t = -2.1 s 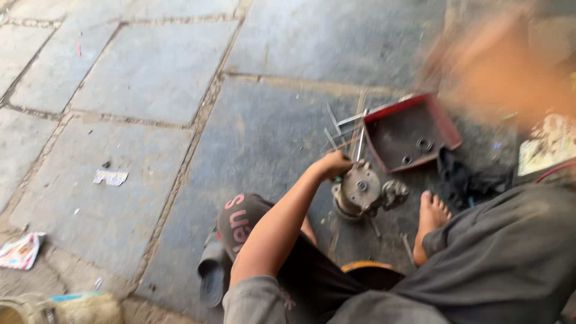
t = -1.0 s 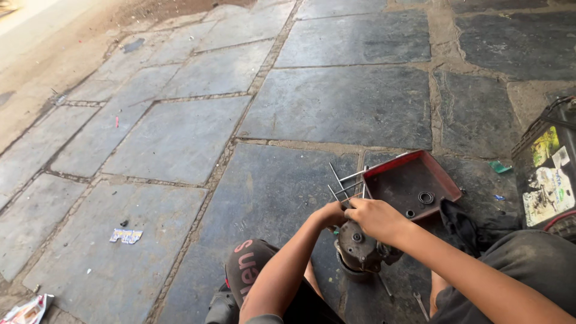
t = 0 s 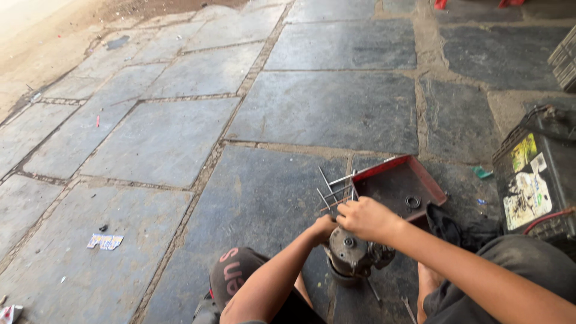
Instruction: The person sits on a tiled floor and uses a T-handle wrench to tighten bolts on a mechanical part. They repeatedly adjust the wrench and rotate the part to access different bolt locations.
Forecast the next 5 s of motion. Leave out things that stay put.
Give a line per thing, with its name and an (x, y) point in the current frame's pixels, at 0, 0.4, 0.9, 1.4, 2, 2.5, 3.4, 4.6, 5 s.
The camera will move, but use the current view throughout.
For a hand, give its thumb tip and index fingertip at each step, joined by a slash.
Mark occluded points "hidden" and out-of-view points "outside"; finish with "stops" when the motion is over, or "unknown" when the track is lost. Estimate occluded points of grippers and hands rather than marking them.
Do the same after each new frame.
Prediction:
left hand: (345, 227)/(338, 227) (346, 229)/(335, 218) (345, 225)/(337, 229) (345, 227)/(339, 230) (344, 228)/(337, 231) (342, 225)/(336, 227) (342, 225)/(336, 226) (348, 224)/(339, 227) (355, 219)/(345, 218)

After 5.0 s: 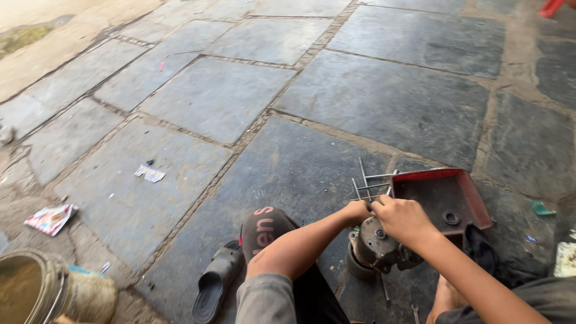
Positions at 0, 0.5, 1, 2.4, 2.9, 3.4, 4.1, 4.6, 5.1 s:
left hand: (386, 216)/(376, 213) (376, 218)/(370, 215) (365, 226)/(362, 219) (374, 220)/(365, 218) (372, 221)/(361, 220) stops

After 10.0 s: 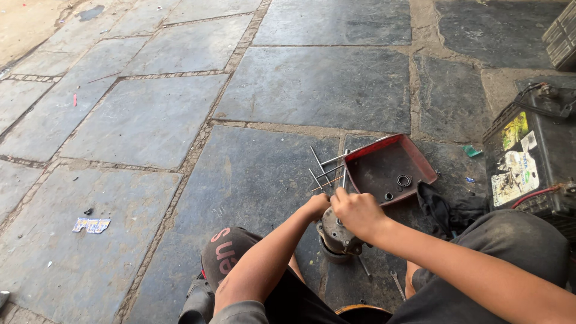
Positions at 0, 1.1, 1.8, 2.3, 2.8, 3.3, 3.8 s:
left hand: (336, 207)/(330, 208) (329, 215)/(331, 206) (338, 204)/(330, 205) (348, 224)/(345, 196) (346, 247)/(330, 231) (335, 256)/(342, 242) (341, 248)/(332, 248)
right hand: (342, 207)/(341, 204) (337, 210)/(331, 200) (331, 206)/(340, 204) (404, 233)/(412, 227) (404, 239)/(414, 231) (369, 245)/(375, 214) (427, 255)/(432, 242)

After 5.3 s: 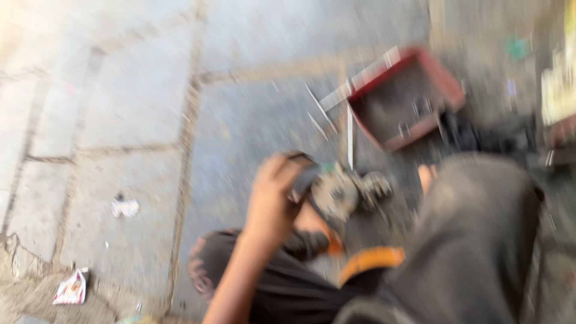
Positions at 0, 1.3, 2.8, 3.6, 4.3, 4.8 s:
grey metal starter motor: (344, 194) (342, 202) (299, 292) stops
blue T-handle wrench: hidden (324, 148) (285, 104) (314, 142) (345, 152) (350, 164)
left hand: (308, 190)/(313, 162) (341, 212)/(338, 204) (270, 110)/(284, 89) (320, 200)/(303, 130) (335, 216)/(340, 159) (355, 221)/(344, 169)
right hand: (497, 120)/(509, 111) (291, 166)/(286, 142) (309, 166)/(311, 146) (333, 206)/(323, 184) (342, 215)/(336, 196) (349, 208)/(345, 193)

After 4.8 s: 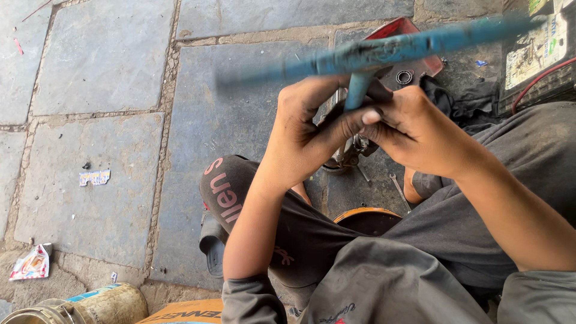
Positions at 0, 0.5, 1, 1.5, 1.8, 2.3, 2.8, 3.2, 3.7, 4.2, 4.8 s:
grey metal starter motor: (343, 151) (343, 151) (343, 151) (343, 151) (341, 145) (340, 141) (345, 135) (337, 135) (364, 152) stops
blue T-handle wrench: (356, 92) (317, 74) (350, 84) (343, 95) (375, 74) (288, 145) (304, 115) (381, 85) (483, 86) (416, 65) (324, 64)
left hand: (374, 117)/(368, 67) (349, 83)/(336, 28) (358, 109)/(351, 60) (359, 110)/(309, 44) (348, 95)/(325, 50) (200, 34)/(275, 19) (261, 135)/(220, 63) (441, 128)/(333, 51) (462, 90)/(454, 83) (391, 89)/(386, 89) (320, 97)/(325, 99)
right hand: (357, 127)/(354, 113) (338, 119)/(349, 93) (341, 115)/(348, 102) (345, 123)/(329, 108) (358, 136)/(359, 122) (379, 115)/(365, 123) (374, 117)/(358, 124) (369, 114)/(370, 111) (525, 73)/(460, 53) (411, 87)/(419, 49) (332, 97)/(328, 46)

